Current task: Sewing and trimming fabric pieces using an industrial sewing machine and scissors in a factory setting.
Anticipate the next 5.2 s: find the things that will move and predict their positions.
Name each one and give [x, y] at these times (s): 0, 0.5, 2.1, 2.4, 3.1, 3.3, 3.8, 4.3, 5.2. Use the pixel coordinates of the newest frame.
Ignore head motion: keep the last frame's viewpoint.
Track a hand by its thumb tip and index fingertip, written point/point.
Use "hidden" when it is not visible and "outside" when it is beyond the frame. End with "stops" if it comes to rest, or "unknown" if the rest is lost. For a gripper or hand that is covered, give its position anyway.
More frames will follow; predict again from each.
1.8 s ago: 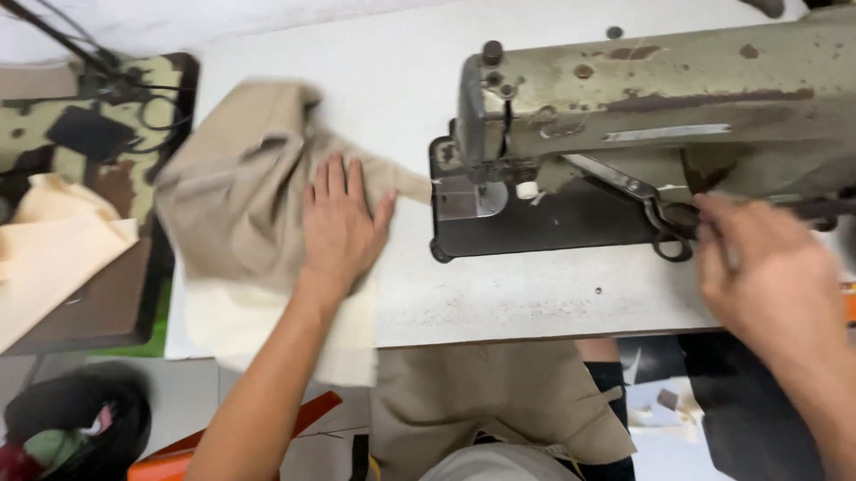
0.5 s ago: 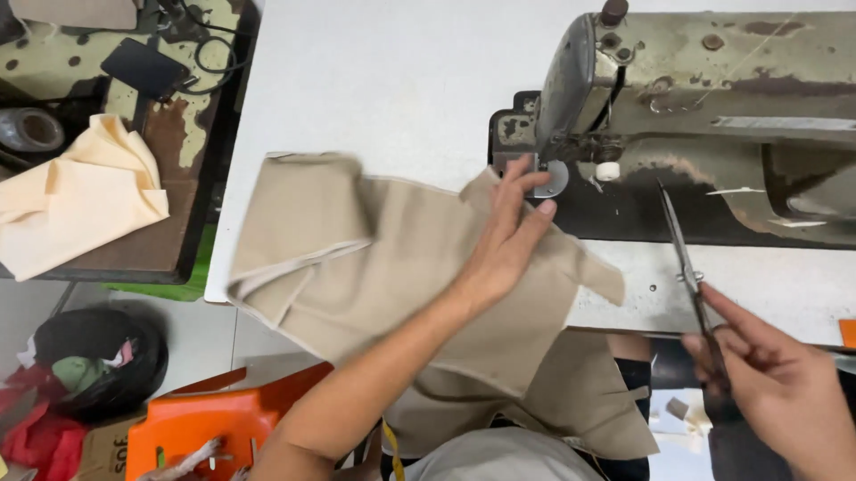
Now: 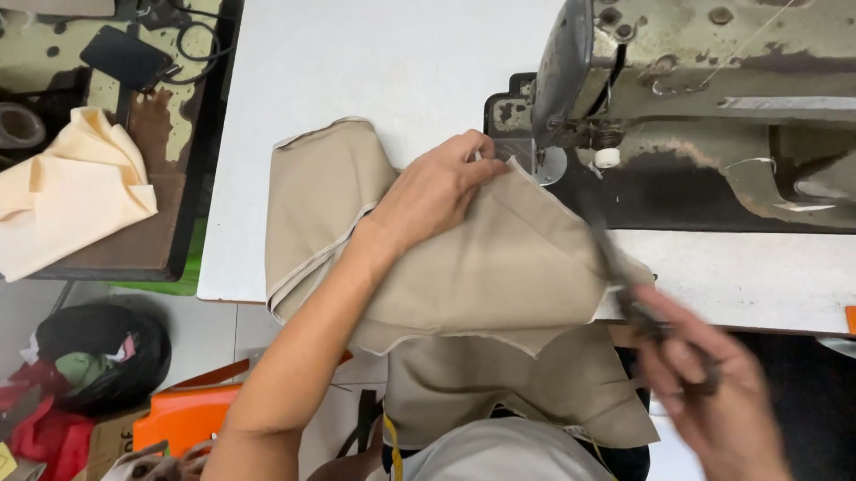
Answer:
large metal tailor scissors: [626, 291] [539, 286] [593, 348] [589, 345] [580, 337] [581, 342] [533, 347] [597, 321] [769, 228]
khaki trouser panel with cream pocket lining: [435, 261] [436, 257] [435, 273] [430, 278] [431, 279] [426, 277] [429, 270] [432, 269] [426, 275]
left hand: [476, 177]/[504, 168] [472, 177]/[481, 185] [481, 293]/[473, 279] [480, 261]/[478, 244] [407, 239]/[422, 208] [486, 262]/[488, 236] [461, 247]/[458, 256] [476, 276]/[471, 259] [478, 238]/[481, 229]
right hand: [675, 348]/[650, 288] [599, 302]/[547, 274] [615, 379]/[584, 331] unknown

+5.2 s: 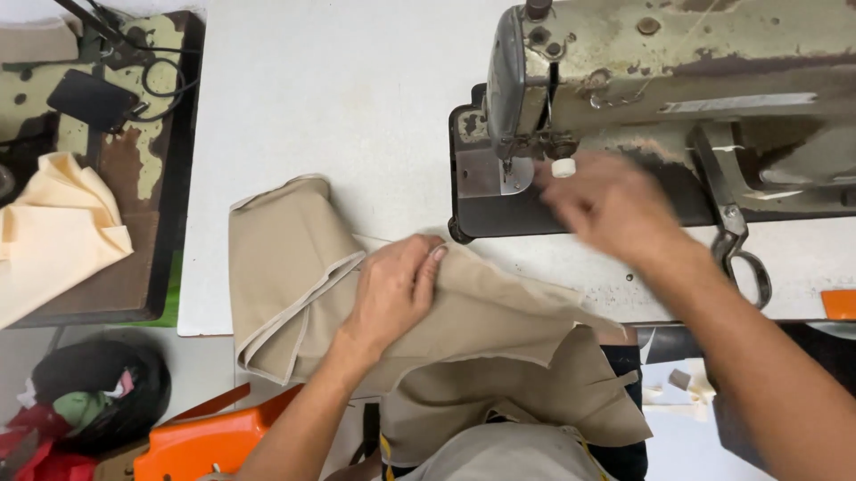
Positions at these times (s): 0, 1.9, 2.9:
khaki trouser panel with cream pocket lining: [395, 294] [539, 359] outside
left hand: [443, 252]/[447, 243] [400, 315]/[390, 274] outside
right hand: [548, 201]/[536, 190] [575, 230]/[550, 211] outside/[840, 244]

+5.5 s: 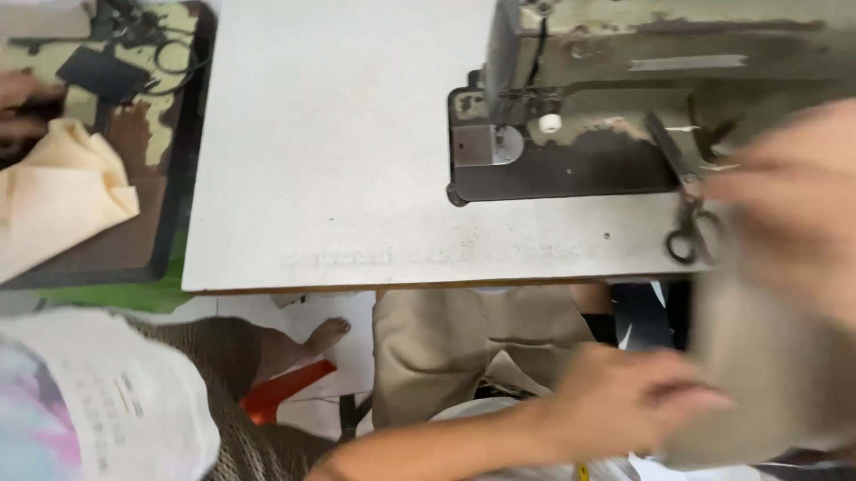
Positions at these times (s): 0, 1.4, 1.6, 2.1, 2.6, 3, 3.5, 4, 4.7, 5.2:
khaki trouser panel with cream pocket lining: [756, 361] [595, 265] [588, 268] [595, 265] [593, 262] [598, 251] [599, 221] [604, 220] [581, 238] [572, 234]
left hand: [690, 402]/[678, 393] [494, 307]/[497, 315] [475, 217]/[466, 210] [493, 200]/[497, 185] [477, 198]/[496, 187] [489, 217]/[490, 192] [500, 184]/[495, 158] [504, 181]/[496, 157] [509, 186]/[496, 157] [507, 191]/[496, 158]
right hand: [642, 222]/[611, 203] [496, 252]/[486, 212] [495, 255]/[483, 209] [495, 257]/[488, 215] [494, 256]/[489, 213] [492, 245]/[487, 206] [500, 205]/[494, 166] [505, 196]/[504, 155] [557, 104]/[554, 91] [550, 160]/[566, 145]

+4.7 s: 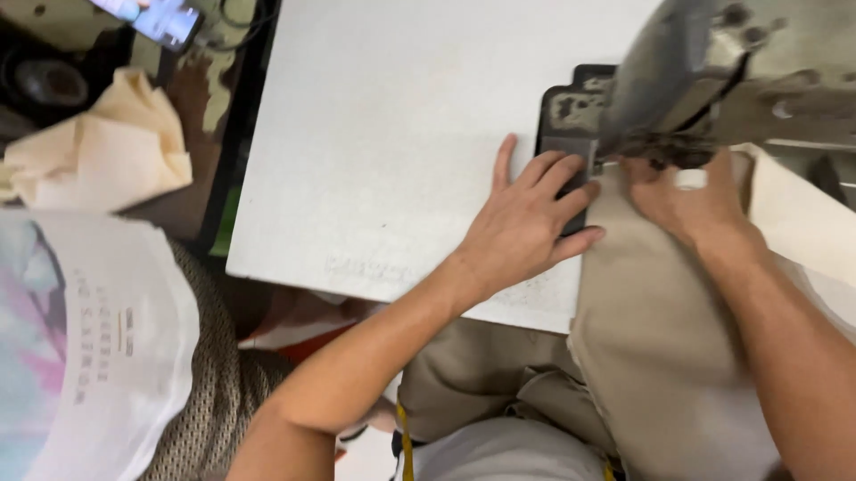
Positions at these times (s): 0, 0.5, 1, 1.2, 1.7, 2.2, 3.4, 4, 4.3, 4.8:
khaki trouser panel with cream pocket lining: [675, 307] [668, 307] [687, 312] [716, 321] [729, 344] [738, 348] [745, 354] [732, 331] [748, 332] [731, 319]
left hand: [601, 234]/[592, 192] [596, 236]/[591, 191] [587, 261]/[586, 212] [570, 344]/[574, 316] [553, 375]/[563, 360] [593, 337]/[593, 310] [573, 319]/[575, 329] [584, 269]/[582, 275] [596, 273]/[581, 274] [569, 187]/[583, 168]
right hand: [684, 124]/[684, 106] [662, 207]/[688, 192] [806, 263]/[811, 227] [604, 331]/[608, 295] [600, 347]/[590, 333] [636, 319]/[632, 311] [573, 347]/[573, 295] [576, 322]/[577, 334] [608, 268]/[592, 229] [598, 308]/[574, 278]

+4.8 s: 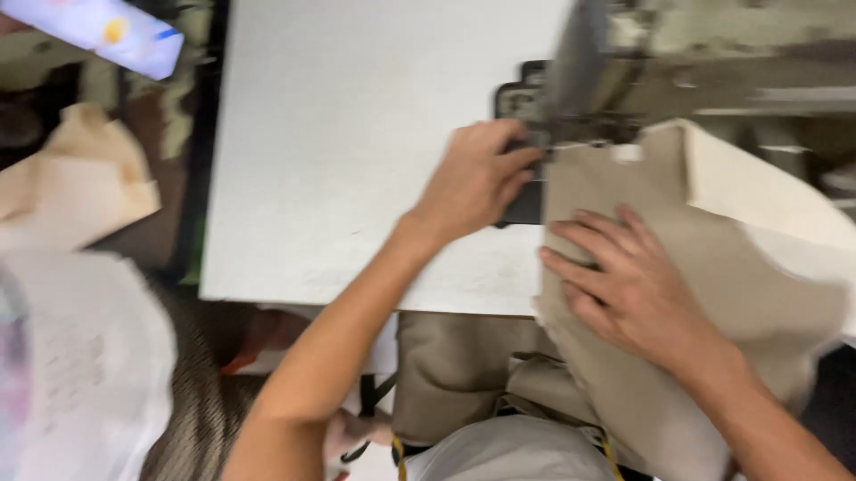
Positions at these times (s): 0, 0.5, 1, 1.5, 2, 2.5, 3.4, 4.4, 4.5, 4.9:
khaki trouser panel with cream pocket lining: [689, 281] [615, 214] [630, 229] [693, 270] [698, 264] [703, 252] [716, 247] [716, 239] [714, 235] [712, 225]
right hand: [569, 286]/[542, 260] [570, 278]/[541, 243] [569, 288]/[540, 252] [563, 284]/[539, 254] [567, 266]/[545, 242] [570, 249]/[547, 221] [572, 264]/[548, 234] [578, 249]/[547, 217] [580, 247]/[547, 215] [581, 230]/[548, 198]

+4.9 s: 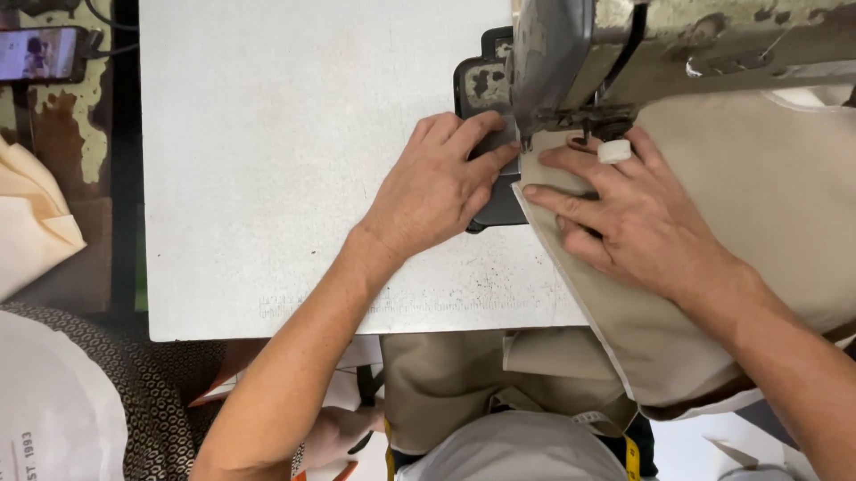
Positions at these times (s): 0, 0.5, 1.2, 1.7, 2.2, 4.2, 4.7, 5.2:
khaki trouser panel with cream pocket lining: [716, 214] [720, 208] [707, 207] [707, 206] [695, 210] [682, 166] [702, 165] [679, 167]
left hand: [487, 175]/[515, 144] [486, 176]/[515, 143] [525, 107]/[511, 110] [522, 113]/[510, 113] [519, 113]/[513, 106] [483, 131]/[480, 85] [547, 73]/outside [518, 46]/outside
right hand: [566, 223]/[527, 192] [568, 193]/[524, 168] unknown

